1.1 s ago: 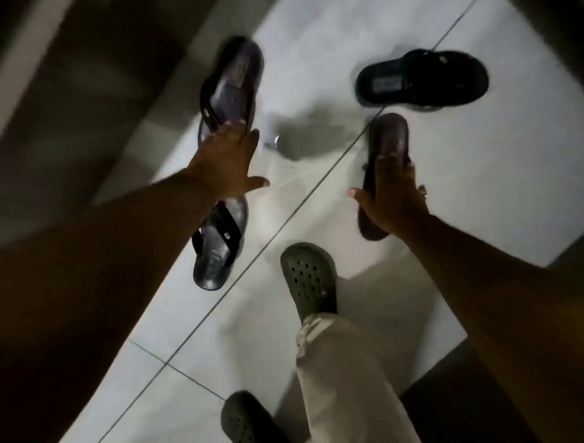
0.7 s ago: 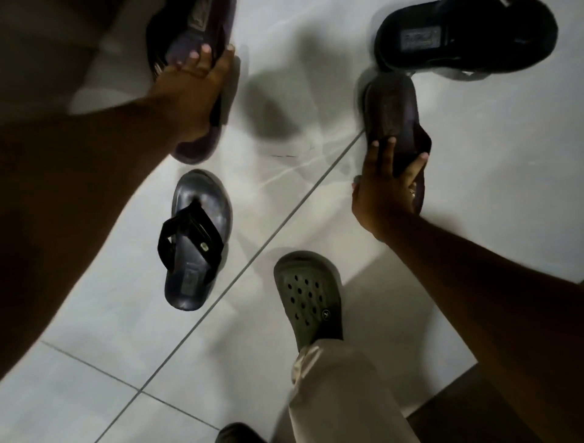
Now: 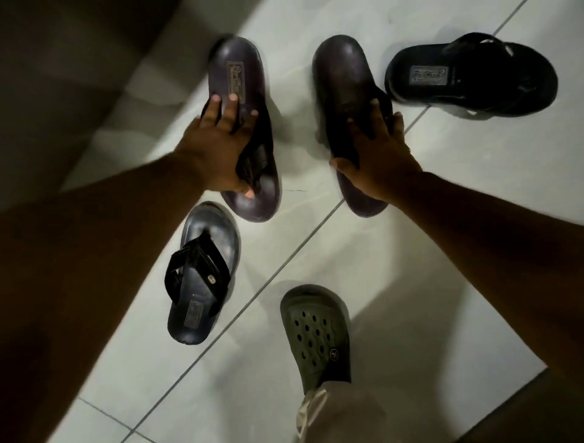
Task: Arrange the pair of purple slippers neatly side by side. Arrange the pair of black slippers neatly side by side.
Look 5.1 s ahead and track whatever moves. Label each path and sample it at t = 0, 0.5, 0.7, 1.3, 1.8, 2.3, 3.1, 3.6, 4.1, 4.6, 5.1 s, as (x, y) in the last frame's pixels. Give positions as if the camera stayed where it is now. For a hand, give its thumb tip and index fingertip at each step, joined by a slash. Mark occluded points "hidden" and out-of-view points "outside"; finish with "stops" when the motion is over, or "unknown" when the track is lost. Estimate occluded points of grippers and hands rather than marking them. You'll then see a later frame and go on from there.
purple slipper: (243, 128) (270, 146) (274, 144) (277, 148) stops
purple slipper: (354, 126) (320, 101) (313, 104) (329, 116) stops
black slipper: (203, 272) (203, 272) (203, 272) (203, 272) (214, 286) (191, 316) (172, 293) (172, 293) (132, 352) (94, 402) (91, 414)
black slipper: (472, 77) (472, 77) (472, 77) (472, 77) (471, 138) (369, 277) (223, 247) (202, 246) (159, 316) (120, 366) (129, 365)
left hand: (258, 196)/(253, 111) (314, 194)/(272, 125) (318, 189)/(273, 123) (306, 189)/(251, 124) (229, 276)/(187, 261) (215, 323)/(164, 290) (214, 313)/(159, 261) (222, 307)/(163, 261) (180, 361)/(126, 312) (148, 400)/(97, 352) (215, 321)/(160, 256)
right hand: (332, 160)/(349, 118) (310, 142)/(315, 102) (310, 143)/(312, 99) (362, 103)/(377, 53) (436, 182)/(456, 143) (345, 308)/(357, 272) (247, 260)/(229, 226) (221, 263)/(214, 214) (182, 322)/(175, 274) (149, 364)/(144, 316) (247, 248)/(265, 184)

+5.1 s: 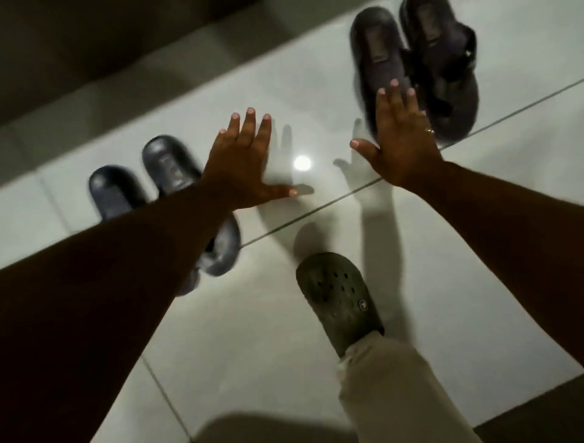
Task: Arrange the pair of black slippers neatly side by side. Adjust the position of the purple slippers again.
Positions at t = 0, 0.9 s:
purple slipper: (385, 80) (431, 75)
purple slipper: (442, 68) (484, 44)
left hand: (296, 191)/(263, 120) (442, 103)/(421, 58)
right hand: (354, 137)/(387, 94) (485, 88)/(493, 58)

